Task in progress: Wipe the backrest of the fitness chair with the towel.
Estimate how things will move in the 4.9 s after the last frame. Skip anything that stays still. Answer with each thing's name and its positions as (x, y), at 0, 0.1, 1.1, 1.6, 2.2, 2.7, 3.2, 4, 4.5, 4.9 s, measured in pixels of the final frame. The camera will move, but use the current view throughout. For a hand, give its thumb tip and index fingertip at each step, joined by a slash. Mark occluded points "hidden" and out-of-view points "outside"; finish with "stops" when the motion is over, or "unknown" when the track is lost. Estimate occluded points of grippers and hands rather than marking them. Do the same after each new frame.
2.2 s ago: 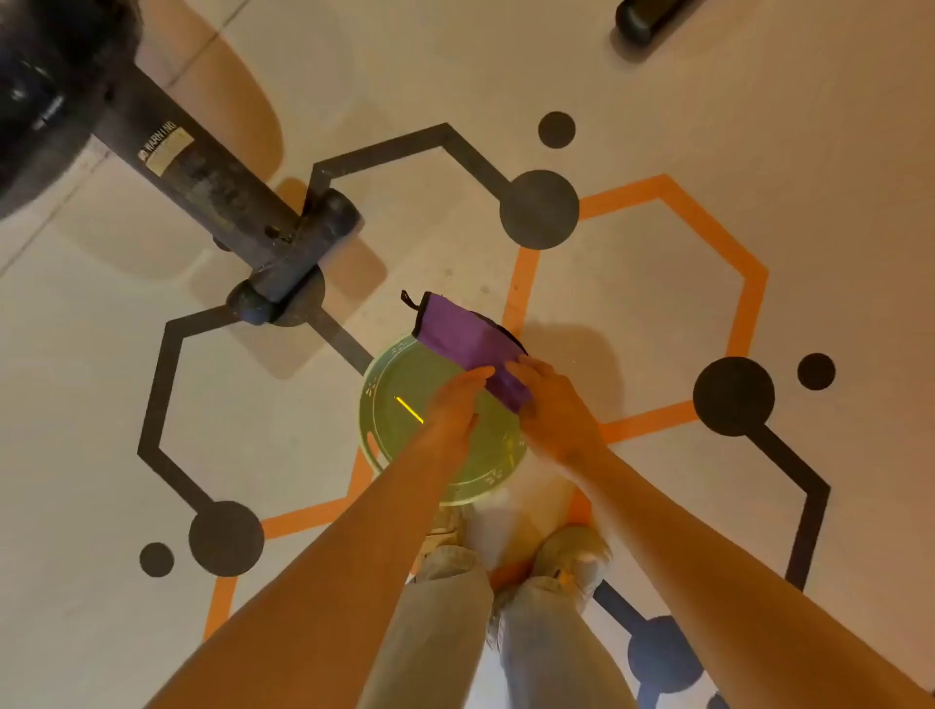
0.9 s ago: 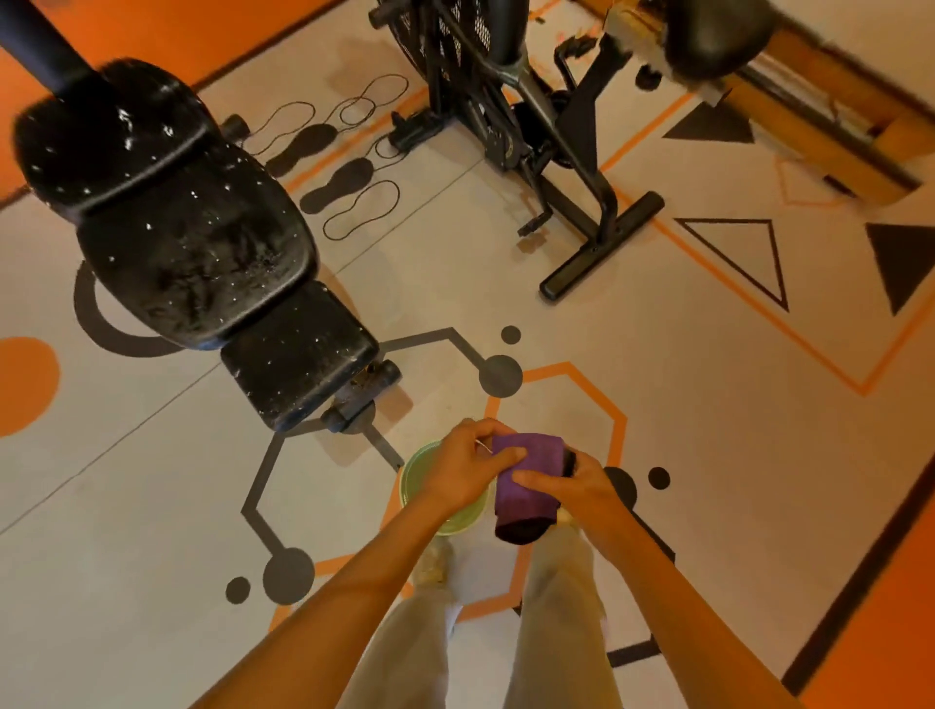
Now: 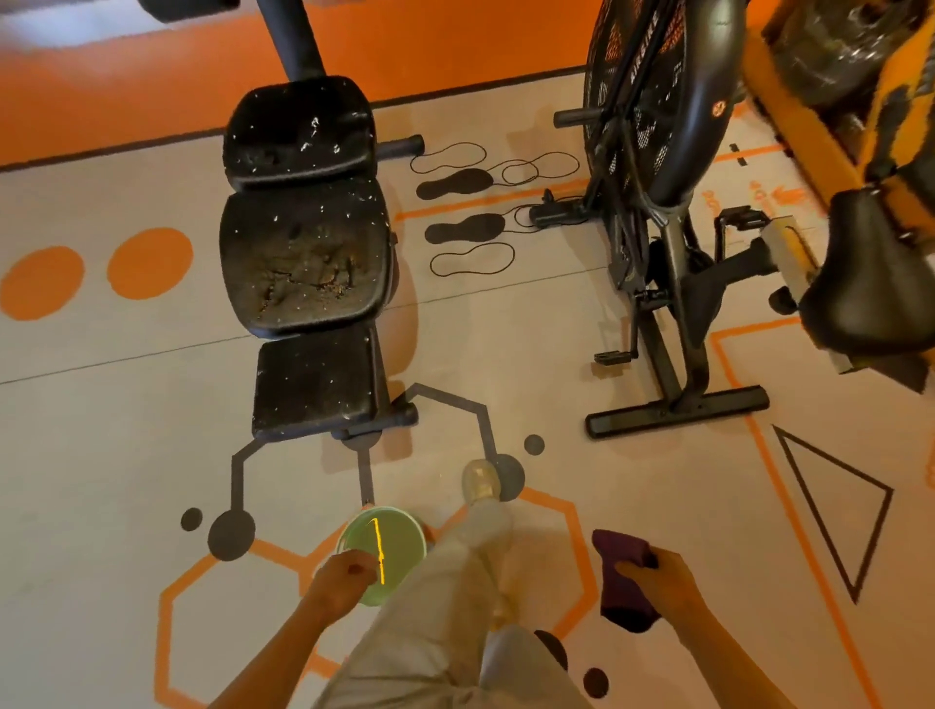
purple towel with black trim: (622, 579) (621, 523) (506, 183) (402, 132) (348, 87) (333, 80) (327, 84) (326, 76) (326, 96) (316, 101)
left hand: (366, 583)/(377, 581) (391, 526)/(401, 524) (393, 258)/(401, 244) (336, 158)/(342, 158) (322, 118)/(327, 113) (312, 101)/(309, 95) (291, 112)/(285, 106) stops
right hand: (621, 570)/(628, 563) (618, 515)/(623, 511) (500, 175)/(505, 177) (397, 124)/(403, 128) (343, 80)/(342, 71) (330, 71)/(329, 56) (325, 85)/(325, 75) (328, 78)/(327, 67) (329, 99)/(326, 90) (322, 105)/(313, 97)

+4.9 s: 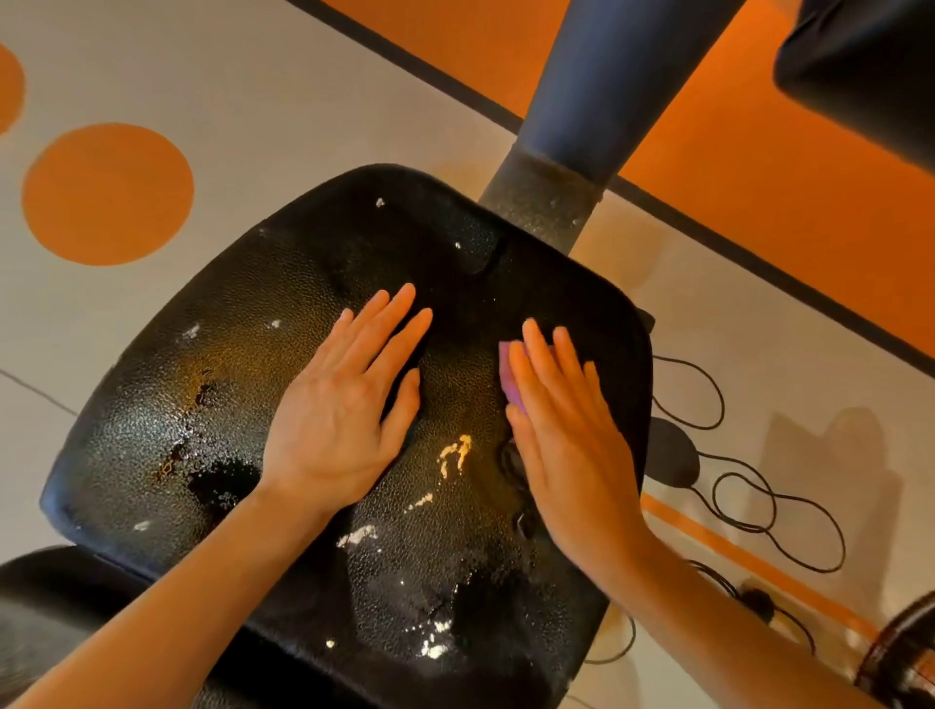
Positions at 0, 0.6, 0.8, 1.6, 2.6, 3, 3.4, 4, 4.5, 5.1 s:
purple towel with black trim: (510, 374) (521, 231) (438, 334) (595, 279) (582, 260) (373, 153) (378, 160) (375, 300) (349, 223) (310, 252)
left hand: (415, 369)/(422, 306) (406, 367)/(407, 299) (350, 335)/(329, 262) (347, 333)/(327, 261) (346, 331)/(325, 262) (348, 334)/(325, 261) (323, 348)/(307, 278) (233, 438)/(199, 366) stops
right hand: (514, 411)/(513, 349) (521, 240)/(541, 204) (457, 374)/(442, 308) (590, 297)/(608, 258) (595, 256)/(586, 259) (380, 151)/(368, 165) (378, 169)/(371, 166) (392, 329)/(373, 278) (359, 238)/(350, 192) (319, 277)/(310, 228)

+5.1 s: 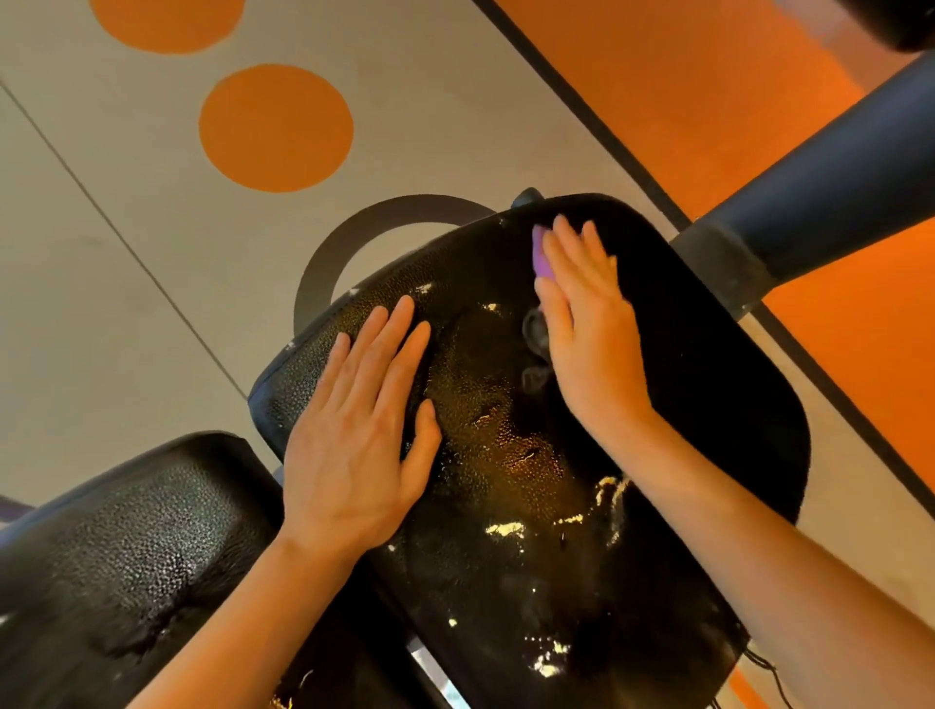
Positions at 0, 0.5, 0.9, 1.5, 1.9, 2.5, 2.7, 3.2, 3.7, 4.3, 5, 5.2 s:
purple towel with black trim: (541, 254) (431, 241) (369, 267) (500, 220) (474, 213) (501, 426) (426, 260) (412, 261) (416, 400) (367, 408) (381, 510) (296, 351)
left hand: (431, 396)/(421, 320) (375, 411)/(353, 330) (364, 429)/(338, 345) (365, 427)/(338, 344) (363, 426)/(334, 344) (361, 423)/(331, 340) (361, 423)/(331, 344) (323, 469)/(291, 377) (319, 483)/(281, 393) (317, 483)/(276, 395) (236, 534)/(182, 445) (233, 534)/(182, 447)
right hand: (544, 280)/(546, 233) (439, 245)/(430, 213) (377, 267)/(369, 246) (515, 235)/(500, 186) (490, 226)/(476, 189) (541, 453)/(495, 400) (448, 275)/(426, 228) (426, 290)/(413, 234) (452, 435)/(419, 376) (396, 430)/(364, 373) (418, 543)/(374, 484) (315, 376)/(301, 314)

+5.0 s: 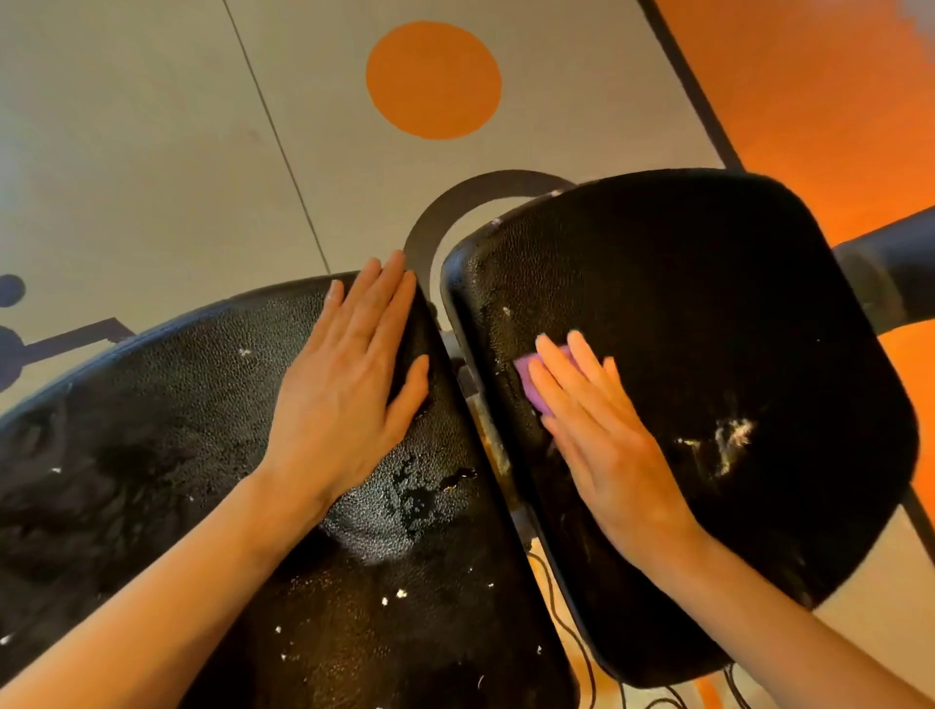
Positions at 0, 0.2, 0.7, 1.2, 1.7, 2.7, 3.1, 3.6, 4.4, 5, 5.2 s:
purple towel with black trim: (532, 379) (505, 225) (483, 290) (508, 392) (517, 469) (553, 382) (599, 359) (611, 397) (668, 420) (732, 402) (672, 474)
left hand: (426, 351)/(404, 268) (424, 351)/(404, 270) (427, 349)/(404, 269) (426, 349)/(405, 267) (435, 366)/(419, 279) (530, 490)/(515, 393) (550, 492)/(547, 405) (567, 510)/(553, 407) (551, 503)/(568, 429) stops
right hand: (553, 418)/(537, 353) (516, 249)/(517, 197) (506, 325)/(487, 268) (524, 445)/(488, 395) (544, 494)/(514, 442) (567, 427)/(576, 366) (599, 401)/(626, 337) (598, 428)/(647, 375) (651, 444)/(696, 406) (723, 434)/(764, 385) (655, 496)/(708, 458)

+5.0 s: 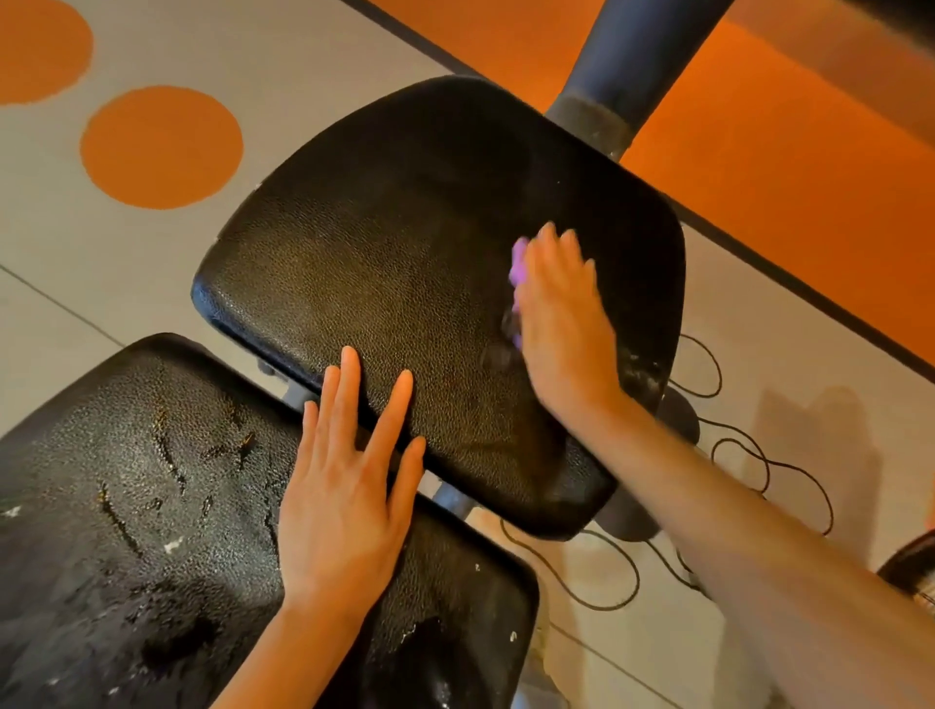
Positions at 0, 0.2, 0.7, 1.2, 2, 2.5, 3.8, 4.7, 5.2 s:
purple towel with black trim: (519, 268) (500, 354) (513, 329) (507, 267) (496, 328) (518, 418) (537, 458) (590, 399) (637, 473)
left hand: (417, 444)/(399, 374) (415, 441)/(397, 372) (416, 443)/(398, 373) (415, 441)/(396, 373) (416, 442)/(400, 374) (504, 467)/(492, 398) (508, 477)/(496, 402) (544, 488)/(560, 419) (567, 486)/(592, 422)
right hand: (528, 297)/(533, 238) (496, 380)/(520, 323) (535, 362)/(525, 301) (508, 295)/(518, 245) (512, 362)/(502, 307) (535, 452)/(533, 390) (550, 497)/(541, 428) (616, 417)/(600, 374) (630, 495)/(647, 454)

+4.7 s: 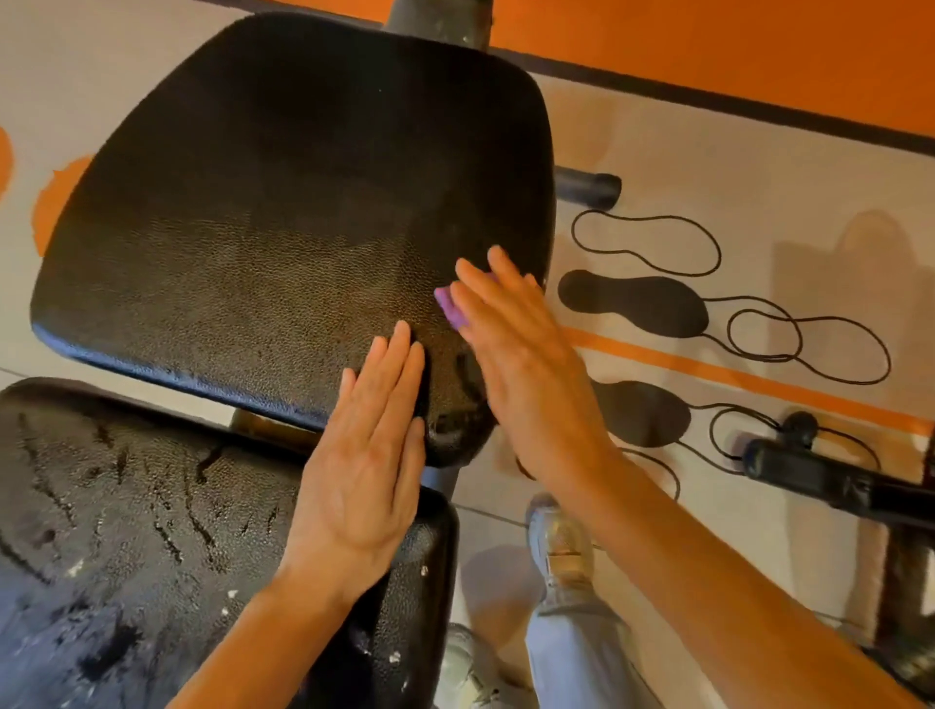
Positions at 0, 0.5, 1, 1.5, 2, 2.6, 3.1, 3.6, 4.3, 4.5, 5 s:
purple towel with black trim: (450, 308) (527, 370) (552, 289) (538, 329) (522, 347) (558, 184) (563, 137) (566, 170) (536, 75) (528, 64) (542, 74)
left hand: (418, 416)/(420, 340) (439, 406)/(451, 332) (470, 363)/(486, 302) (465, 367)/(486, 306) (509, 222)/(520, 176) (507, 225)/(520, 182) (504, 225)/(520, 181) (477, 131)/(472, 85) (473, 135)/(469, 90) stops
right hand: (480, 319)/(458, 279) (519, 395)/(539, 347) (555, 306)/(558, 265) (522, 355)/(532, 311) (511, 357)/(520, 317) (560, 184)/(576, 149) (572, 146)/(567, 116) (554, 176)/(566, 136) (542, 76)/(519, 59) (536, 76)/(519, 59) (541, 84)/(534, 48)

